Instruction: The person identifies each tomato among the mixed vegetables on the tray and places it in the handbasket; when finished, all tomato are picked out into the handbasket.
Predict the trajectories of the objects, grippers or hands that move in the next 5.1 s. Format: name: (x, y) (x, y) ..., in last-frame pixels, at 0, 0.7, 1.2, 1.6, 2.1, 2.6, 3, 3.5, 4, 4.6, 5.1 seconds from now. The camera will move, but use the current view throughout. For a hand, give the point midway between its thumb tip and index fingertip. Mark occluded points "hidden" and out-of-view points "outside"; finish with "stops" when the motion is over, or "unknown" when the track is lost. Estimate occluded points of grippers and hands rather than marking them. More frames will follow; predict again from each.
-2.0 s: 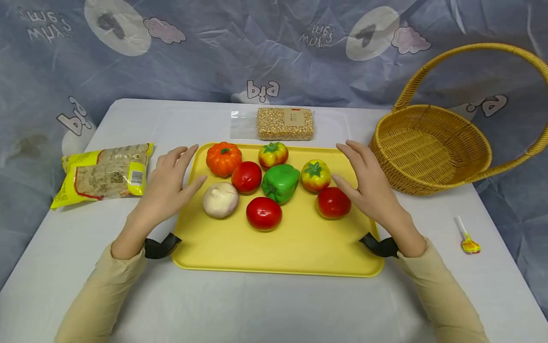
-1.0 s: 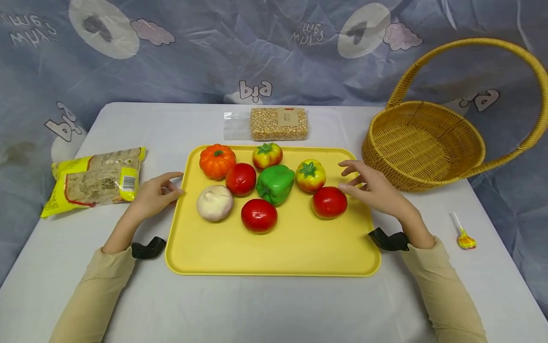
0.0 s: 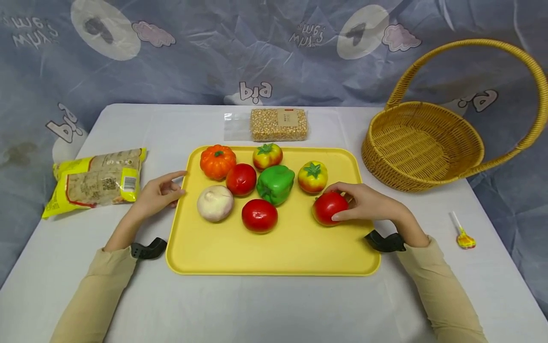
red tomato: (330, 208) (359, 174) (396, 132) (415, 128) (420, 141) (424, 144) stops
right hand: (334, 208) (369, 175) (408, 134) (426, 125) (432, 139) (437, 141) (439, 138) (440, 132) (420, 135) (378, 151) (343, 164)

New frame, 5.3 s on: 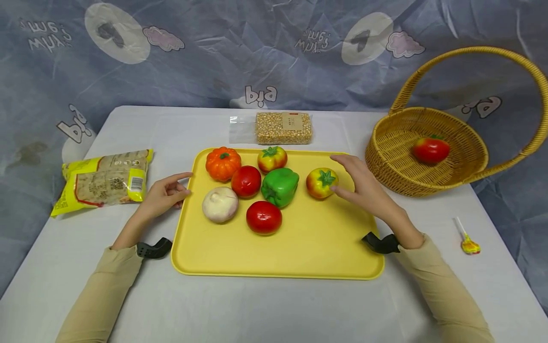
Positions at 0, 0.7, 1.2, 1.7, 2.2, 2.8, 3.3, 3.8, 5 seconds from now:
yellow-red tomato with green stem: (322, 183) (321, 184) (323, 187) (340, 177) (372, 157) (407, 147) (415, 151) stops
right hand: (338, 173) (322, 184) (324, 189) (343, 182) (377, 160) (409, 144) (418, 146) (422, 144) (433, 133)

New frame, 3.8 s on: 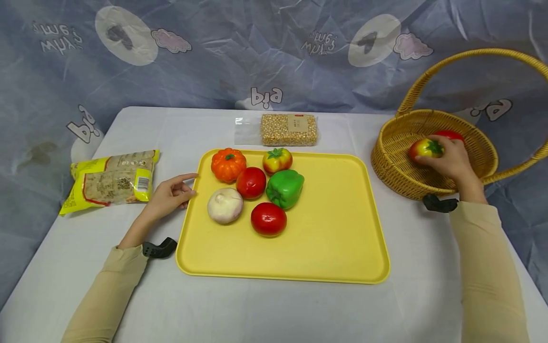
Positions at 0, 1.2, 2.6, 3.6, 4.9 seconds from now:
yellow-red tomato with green stem: (277, 161) (277, 161) (277, 161) (277, 161) (290, 150)
right hand: (430, 146) (441, 136) (347, 133) (290, 147) (295, 146)

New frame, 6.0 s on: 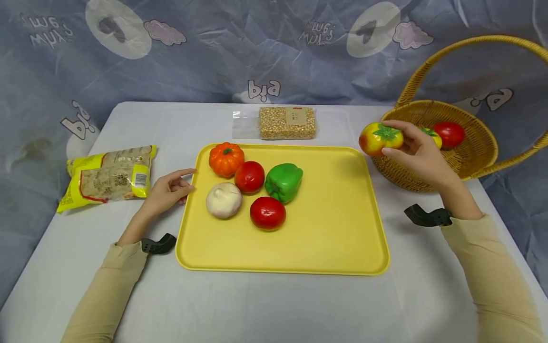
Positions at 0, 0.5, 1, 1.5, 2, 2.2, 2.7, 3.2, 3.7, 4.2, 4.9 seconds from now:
yellow-red tomato with green stem: (380, 139) (418, 144) (416, 147) (402, 139) stops
right hand: (390, 138) (426, 141) (423, 141) (406, 132) (405, 128) (405, 129) (414, 129) (422, 130) (412, 132) (389, 143) (346, 169)

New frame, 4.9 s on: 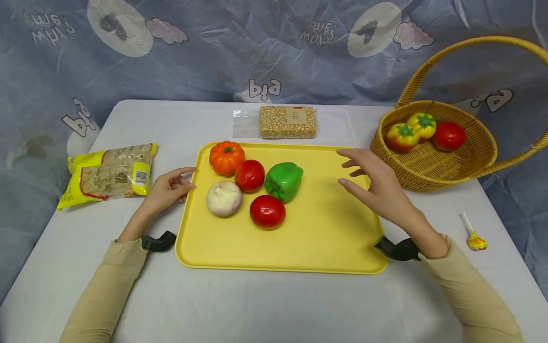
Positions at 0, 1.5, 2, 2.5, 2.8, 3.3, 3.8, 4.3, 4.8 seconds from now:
red tomato: (267, 212) (266, 213) (266, 221) (283, 223) (302, 213) (338, 189) (384, 160) (424, 142) (437, 141)
right hand: (346, 168) (270, 215) (269, 225) (286, 228) (305, 219) (345, 193) (391, 162) (432, 139) (447, 135)

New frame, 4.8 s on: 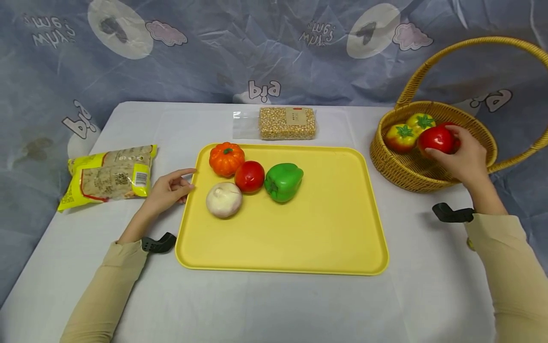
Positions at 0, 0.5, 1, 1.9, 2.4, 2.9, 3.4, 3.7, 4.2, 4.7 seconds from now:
green bell pepper: (283, 182) (283, 182) (283, 182) (283, 182) (283, 182) (283, 182) (283, 182) (283, 182) (283, 182) (290, 171)
right hand: (446, 136) (442, 140) (440, 142) (450, 132) (425, 128) (379, 131) (325, 143) (291, 157) (261, 178) (256, 176)

